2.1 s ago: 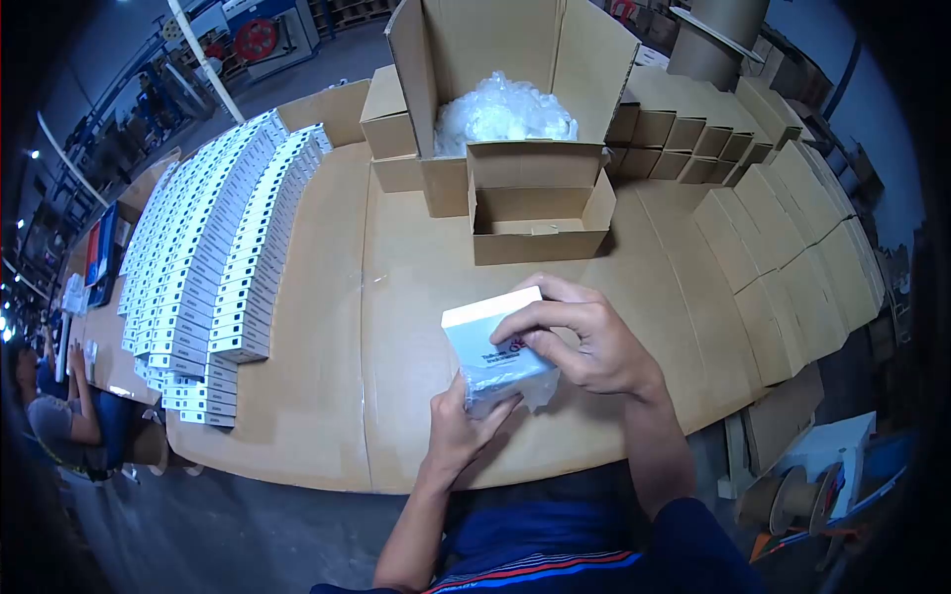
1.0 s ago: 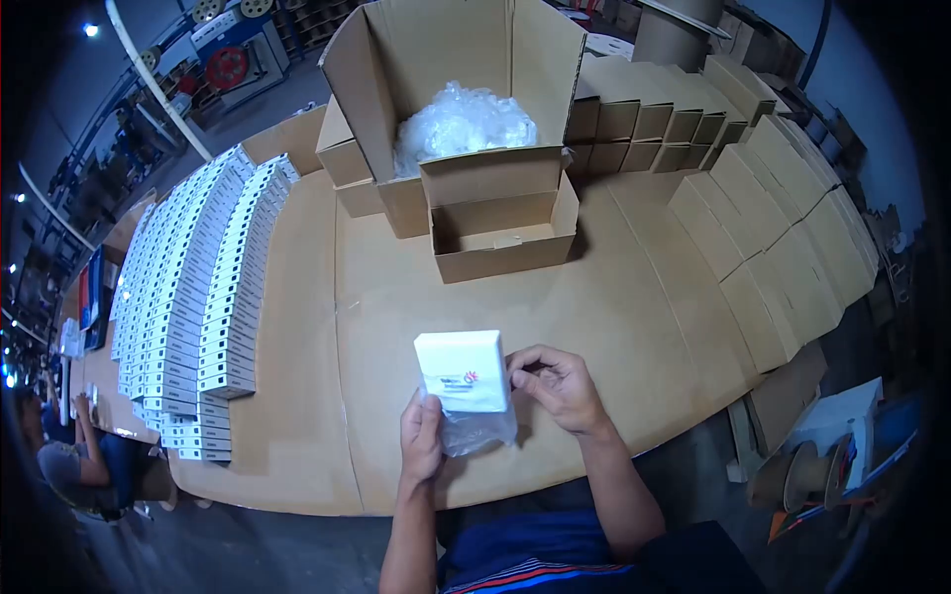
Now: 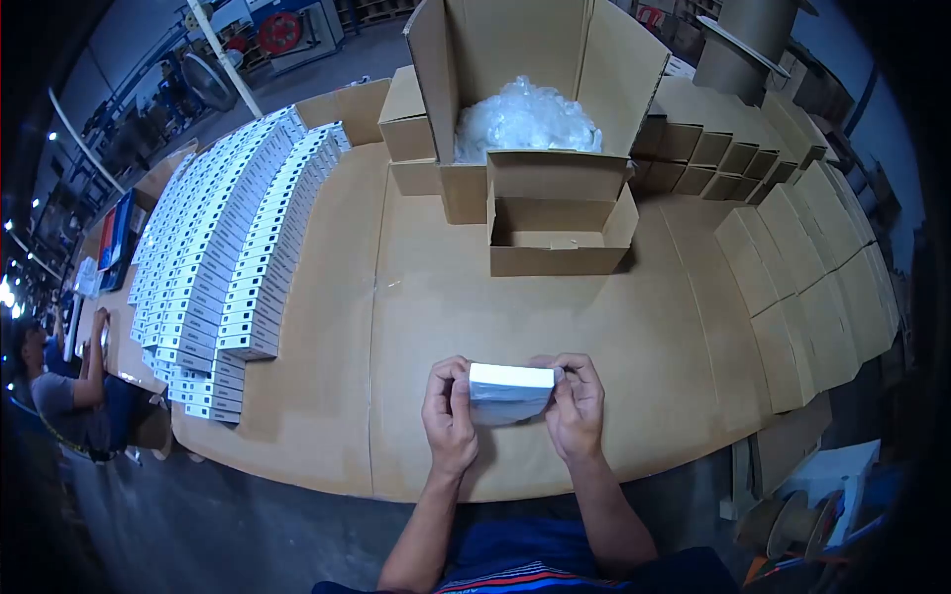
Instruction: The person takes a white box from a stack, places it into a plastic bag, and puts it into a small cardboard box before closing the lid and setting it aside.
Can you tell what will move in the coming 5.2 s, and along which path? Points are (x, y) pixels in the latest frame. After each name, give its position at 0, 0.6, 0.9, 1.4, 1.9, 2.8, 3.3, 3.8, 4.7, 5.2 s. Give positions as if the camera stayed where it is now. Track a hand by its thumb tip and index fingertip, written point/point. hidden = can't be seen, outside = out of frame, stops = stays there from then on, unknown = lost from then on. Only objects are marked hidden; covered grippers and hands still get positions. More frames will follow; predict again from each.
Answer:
white box with logo: (511, 391) (533, 385) (545, 378) (530, 367) (519, 380) (599, 215) (609, 210) (608, 216) stops
clear plastic bag: (511, 399) (520, 376) (533, 380) (520, 367) (511, 379) (595, 208) (606, 207) (606, 215) stops
left hand: (460, 376)/(468, 374) (469, 363)/(472, 340) (512, 376)/(523, 369) (482, 355)/(500, 356) (480, 367)/(473, 335) (523, 310)/(511, 250) (534, 297)/(507, 236) (537, 297)/(498, 237) (262, 380)/(226, 354) (254, 380)/(233, 355)
right hand: (554, 371)/(551, 364) (535, 393)/(549, 353) (553, 389)/(554, 376) (546, 394)/(544, 372) (540, 390)/(541, 366) (613, 251)/(624, 238) (615, 230)/(625, 209) (613, 227)/(618, 220) (295, 364)/(262, 339) (279, 348)/(248, 330)

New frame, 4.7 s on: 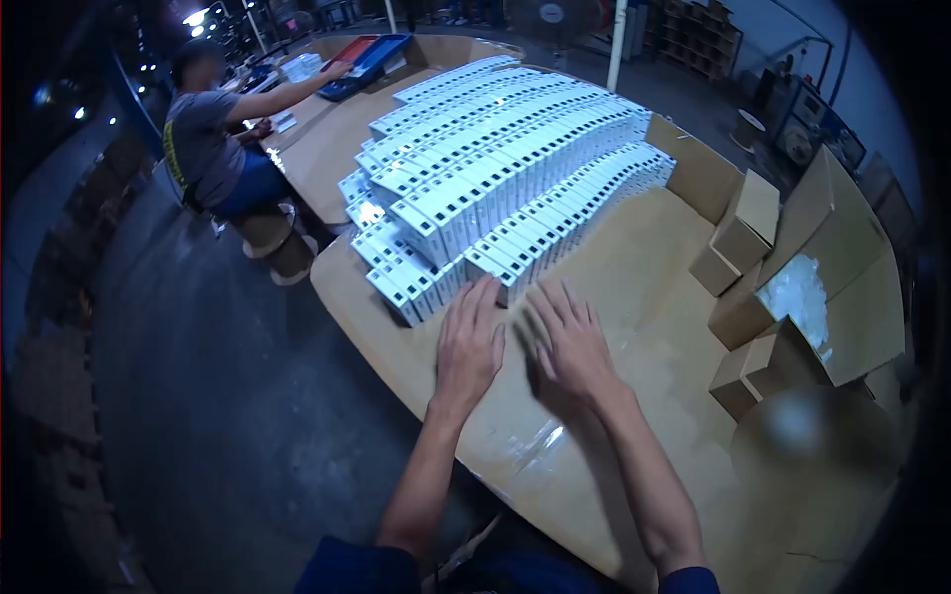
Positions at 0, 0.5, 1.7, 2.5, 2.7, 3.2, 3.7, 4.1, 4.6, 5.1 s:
white box with logo: (489, 278) (481, 285) (862, 334) (854, 319) (827, 383) (746, 494) (696, 516) (706, 509) (702, 510) (712, 508)
clear plastic bag: hidden hidden hidden (843, 331) (816, 384) (706, 507) (684, 497) (701, 507) (688, 516) (692, 484)
left hand: (502, 329)/(495, 281) (482, 316)/(489, 282) (819, 300)/(816, 280) (851, 305)/(846, 310) (830, 344)/(825, 345) (682, 502)/(688, 488) (694, 452)/(691, 442) (711, 494)/(724, 487) (709, 493)/(735, 462) (690, 516)/(695, 466)
right hand: (544, 342)/(536, 297) (531, 311)/(514, 270) (854, 342)/(857, 322) (851, 331)/(844, 340) (822, 395)/(814, 405) (737, 509)/(733, 503) (680, 526)/(680, 523) (690, 525)/(695, 523) (684, 533)/(688, 527) (695, 522)/(699, 519)

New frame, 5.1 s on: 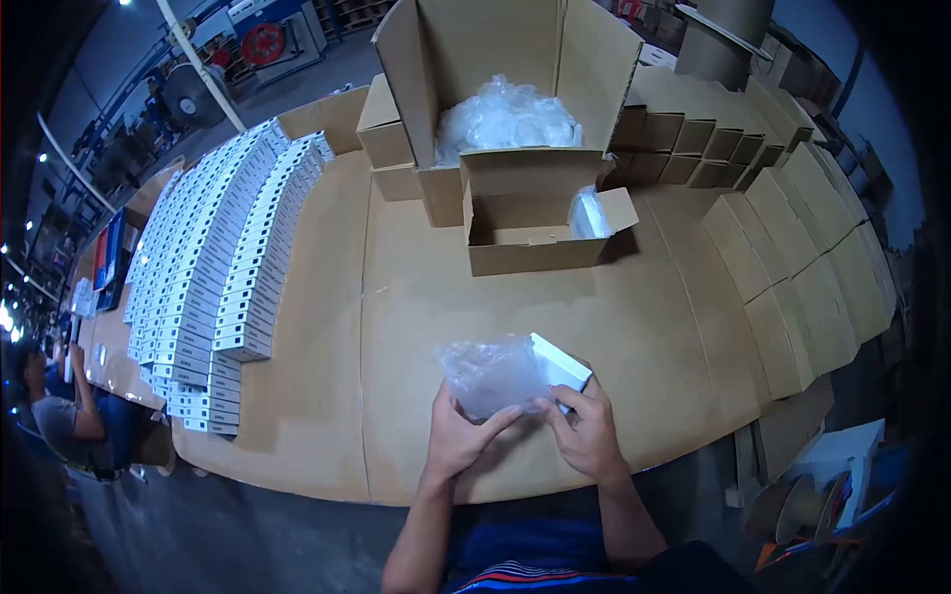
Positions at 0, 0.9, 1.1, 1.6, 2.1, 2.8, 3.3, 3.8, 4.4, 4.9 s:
white box with logo: (559, 370) (558, 360) (507, 372) (489, 354) (483, 359) (492, 380) (504, 386) (498, 394) (518, 396) (500, 399)
clear plastic bag: (492, 377) (502, 405) (514, 409) (493, 404) (496, 402) (486, 373) (500, 382) (495, 388) (514, 395) (491, 402)
left hand: (515, 407)/(481, 359) (514, 416)/(494, 386) (515, 417)/(496, 383) (501, 411)/(483, 373) (448, 387)/(465, 368) (442, 379)/(444, 338) (470, 381)/(485, 374) (449, 374)/(467, 384) (498, 407)/(499, 384) (492, 409)/(480, 374)
right hand: (540, 403)/(547, 394) (580, 373)/(579, 351) (553, 371)/(526, 372) (528, 341)/(491, 331) (529, 364)/(521, 346) (511, 388)/(516, 351) (545, 371)/(539, 362) (518, 404)/(516, 379) (526, 405)/(524, 383) (536, 410)/(530, 387)

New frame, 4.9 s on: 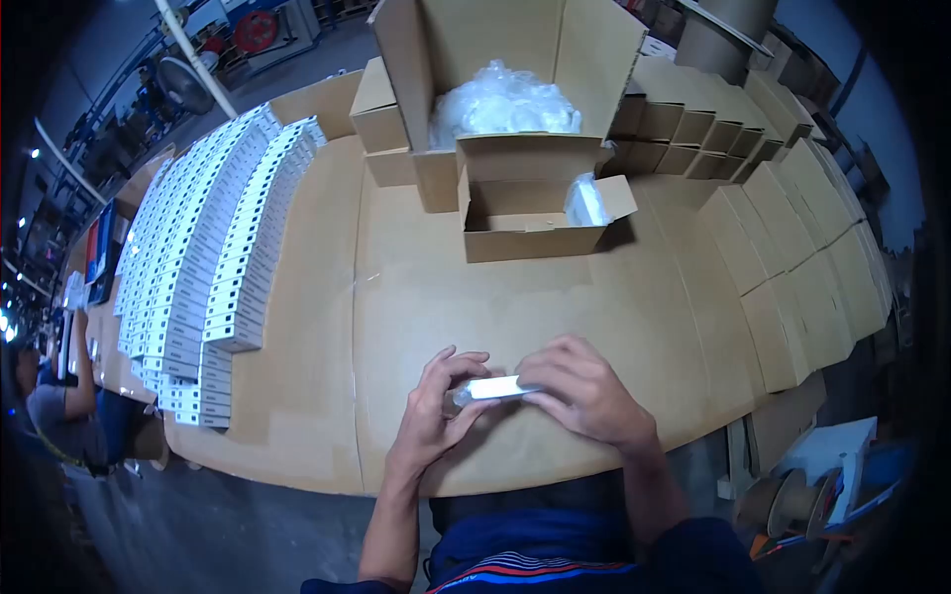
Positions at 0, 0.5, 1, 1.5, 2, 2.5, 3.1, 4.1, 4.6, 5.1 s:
white box with logo: (498, 389) (582, 213) (581, 190) (575, 187) (577, 203) stops
clear plastic bag: (489, 392) (576, 206) (578, 183) (571, 182) (573, 200) stops
white box with logo: (232, 340) (232, 340) (232, 340) (232, 340) (232, 340) (232, 340) (232, 337) (357, 300) (598, 61) (607, 69)
left hand: (488, 398)/(477, 363) (488, 319)/(470, 260) (499, 289)/(477, 226) (518, 285)/(477, 228) (520, 281)/(476, 230) (416, 341)/(380, 296) (238, 364)/(212, 340) (357, 345)/(335, 331) (541, 106)/(540, 98) (530, 82)/(520, 86)
right hand: (534, 400)/(528, 377) (605, 251)/(616, 239) (587, 206)/(596, 196) (583, 203)/(588, 190) (578, 214)/(582, 208) (482, 257)/(503, 199) (256, 335)/(230, 319) (348, 318)/(328, 297) (596, 83)/(571, 65) (602, 86)/(591, 62)

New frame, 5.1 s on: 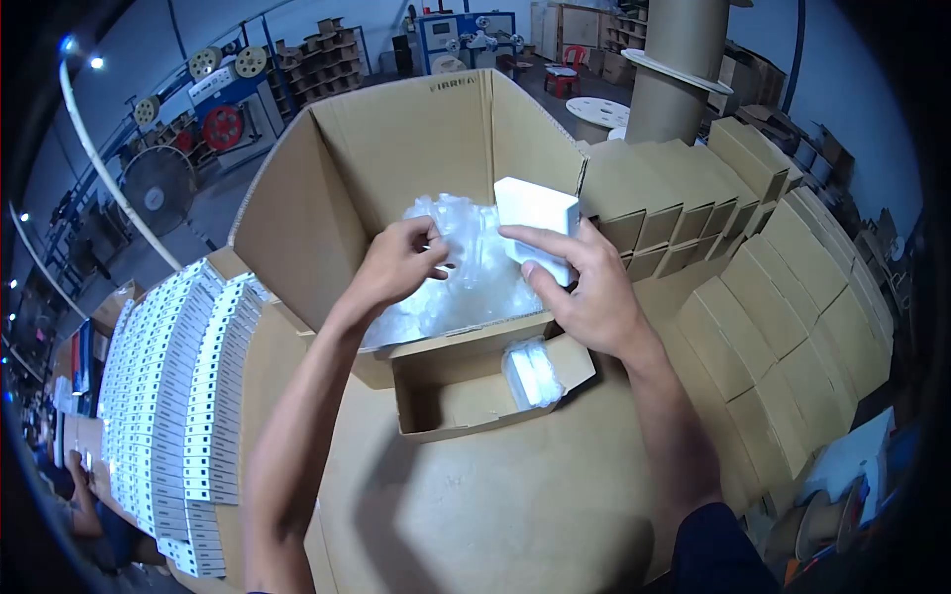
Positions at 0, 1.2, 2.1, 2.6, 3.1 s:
white box with logo: (538, 226) (463, 569) (490, 541) (492, 564) (497, 567)
clear plastic bag: (458, 249) outside (428, 574) outside outside
left hand: (447, 251)/(436, 260) outside (354, 593)/(345, 592) outside outside
right hand: (528, 269)/(511, 232) outside/(451, 591) (462, 577)/(471, 569) outside outside

